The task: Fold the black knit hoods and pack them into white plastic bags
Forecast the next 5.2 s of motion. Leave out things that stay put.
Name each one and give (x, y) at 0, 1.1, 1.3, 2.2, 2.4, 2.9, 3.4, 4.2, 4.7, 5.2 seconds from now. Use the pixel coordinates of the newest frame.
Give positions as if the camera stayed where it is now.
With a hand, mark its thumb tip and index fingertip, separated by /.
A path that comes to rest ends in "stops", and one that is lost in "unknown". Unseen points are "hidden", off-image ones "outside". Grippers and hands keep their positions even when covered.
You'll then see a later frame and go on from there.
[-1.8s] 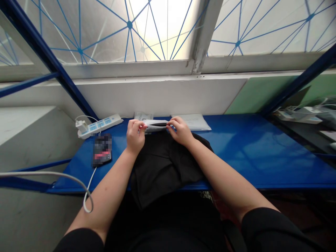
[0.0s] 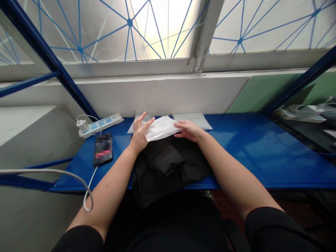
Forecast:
white plastic bag: (162, 128) (156, 134) (157, 133) (161, 121) (161, 122) (189, 110) (189, 118) (187, 120) stops
white plastic bag: (144, 120) (144, 120) (144, 120) (144, 120) (144, 120) (144, 120) (144, 120) (131, 122) (129, 125) (129, 125)
black knit hood: (165, 158) (165, 158) (165, 158) (165, 158) (165, 158) (165, 158) (165, 158) (161, 154) (173, 148) (170, 147)
left hand: (153, 130)/(152, 119) (145, 124)/(139, 122) (143, 125)/(140, 122) (146, 122)/(144, 121) (149, 126)/(147, 125) (145, 124)/(145, 125) (156, 136)/(156, 132) (149, 130)/(148, 130) (159, 139)/(162, 139) (166, 149)/(168, 143)
right hand: (175, 121)/(172, 123) (169, 128)/(171, 129) (170, 130)/(171, 130) (177, 116)/(178, 122) (178, 115)/(179, 123) (203, 113)/(205, 112) (197, 122)/(201, 120) (155, 168)/(154, 152) (192, 138)/(192, 130) (173, 145)/(171, 141)

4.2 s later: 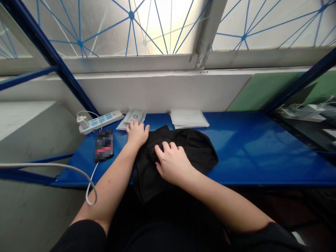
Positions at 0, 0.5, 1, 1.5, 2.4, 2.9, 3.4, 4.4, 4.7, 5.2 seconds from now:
black knit hood: (162, 150) (174, 145) (171, 145) (182, 137) (171, 150) (173, 161) stops
left hand: (149, 127)/(149, 127) (160, 136)/(162, 136) (166, 146)/(169, 140) (156, 135)/(157, 130) (139, 121)/(141, 122) (152, 140)/(151, 137) (154, 138)/(153, 134) (136, 129)/(132, 118) (132, 122)/(134, 120) (137, 127)/(140, 124)
right hand: (156, 164)/(154, 149) (193, 135)/(193, 127) (174, 142)/(172, 138) (202, 120)/(209, 113) (208, 134)/(206, 133) (200, 159)/(194, 145) (199, 132)/(199, 132) (157, 141)/(153, 132) (159, 139)/(155, 129) (160, 139)/(156, 132)

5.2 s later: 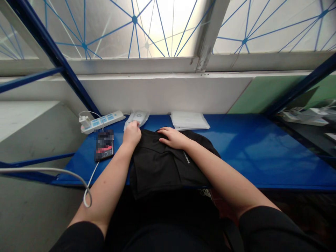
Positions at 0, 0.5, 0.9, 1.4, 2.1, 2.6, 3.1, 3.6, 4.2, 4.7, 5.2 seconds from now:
white plastic bag: (136, 120) (159, 126) (161, 125) (159, 124) (160, 126) (159, 127) (145, 122) (157, 122) (160, 133) (161, 132) (174, 109)
black knit hood: hidden hidden hidden hidden hidden (165, 132) (172, 119) (152, 154) stops
left hand: (138, 127)/(140, 125) (146, 125)/(148, 124) (154, 129)/(154, 129) (147, 124)/(148, 127) (155, 127)/(156, 128) (155, 135)/(156, 119) (135, 123)/(138, 124) (141, 122)/(141, 118) (151, 128)/(150, 127) (151, 124)/(148, 125) (140, 119)/(140, 123)
right hand: (160, 140)/(156, 133) (167, 126)/(166, 123) (167, 126)/(166, 125) (174, 121)/(173, 121) (161, 133)/(157, 131) (169, 131)/(164, 128) (175, 127)/(174, 120) (175, 119)/(171, 125) (172, 121)/(173, 125) (178, 117)/(180, 119) (190, 110)/(193, 113)

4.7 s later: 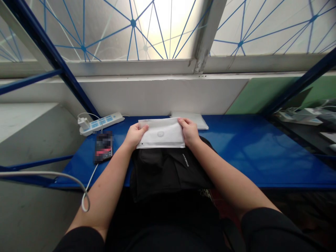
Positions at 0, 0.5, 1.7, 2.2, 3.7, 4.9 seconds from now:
white plastic bag: (161, 133) (174, 110) (186, 119) stops
black knit hood: (151, 158) (151, 158) (151, 158) (151, 158) (179, 145) (169, 139)
left hand: (150, 125)/(148, 126) (139, 120)/(139, 124) (142, 125)/(143, 127) (144, 127)/(145, 130) (158, 150)/(159, 141) (149, 133)/(147, 132)
right hand: (177, 118)/(179, 120) (189, 111)/(192, 114) (186, 127)/(188, 119) (178, 129)/(176, 121) (203, 133)/(215, 120) (190, 129)/(192, 130)

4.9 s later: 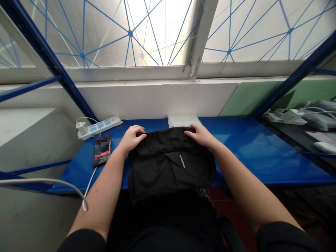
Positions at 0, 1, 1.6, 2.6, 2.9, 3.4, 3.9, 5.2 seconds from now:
black knit hood: (165, 141) (167, 159) (162, 157) (150, 140) (148, 140) stops
pile of black knit hoods: (166, 190) (166, 190) (163, 169) (151, 151) (149, 152) stops
left hand: (146, 136)/(144, 135) (155, 145)/(155, 136) (153, 140)/(145, 126) (136, 130)/(133, 128) (145, 132)/(139, 121) (158, 140)/(145, 126) (150, 133)/(138, 127) (162, 147)/(156, 134)
right hand: (185, 132)/(187, 132) (182, 150)/(194, 136) (177, 140)/(169, 125) (149, 136)/(150, 126) (152, 131)/(153, 122) (158, 128)/(160, 122) (153, 137)/(153, 127) (179, 131)/(177, 126)

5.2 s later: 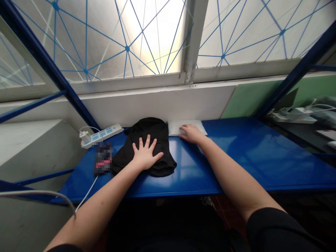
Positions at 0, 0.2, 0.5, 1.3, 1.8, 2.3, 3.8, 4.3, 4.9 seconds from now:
white plastic bag: (186, 127) (186, 127) (186, 127) (186, 127) hidden hidden (150, 130) stops
black knit hood: (147, 146) (147, 146) (147, 146) (149, 147) (189, 129) (182, 139) (191, 138) (188, 139) (220, 135)
pile of black knit hoods: (148, 156) (148, 156) (148, 156) (150, 159) (191, 141) (183, 150) (192, 148) (189, 150) (221, 148)
stack of white plastic bags: (187, 131) (187, 131) (187, 131) (187, 131) hidden hidden (151, 135) (148, 134) (151, 134)
left hand: (162, 153)/(156, 139) (162, 151)/(156, 139) (155, 143)/(149, 134) (145, 137)/(144, 132) (177, 123)/(173, 114) (170, 131)/(164, 126) (156, 139)/(156, 134) (164, 142)/(164, 135) (165, 142)/(167, 135)
right hand: (178, 136)/(177, 131) (180, 134)/(179, 132) (180, 134)/(178, 131) (153, 137)/(152, 132) (195, 120)/(193, 118) (185, 128)/(189, 126) (201, 126)/(205, 123) (195, 128)/(193, 125) (230, 125)/(224, 127)

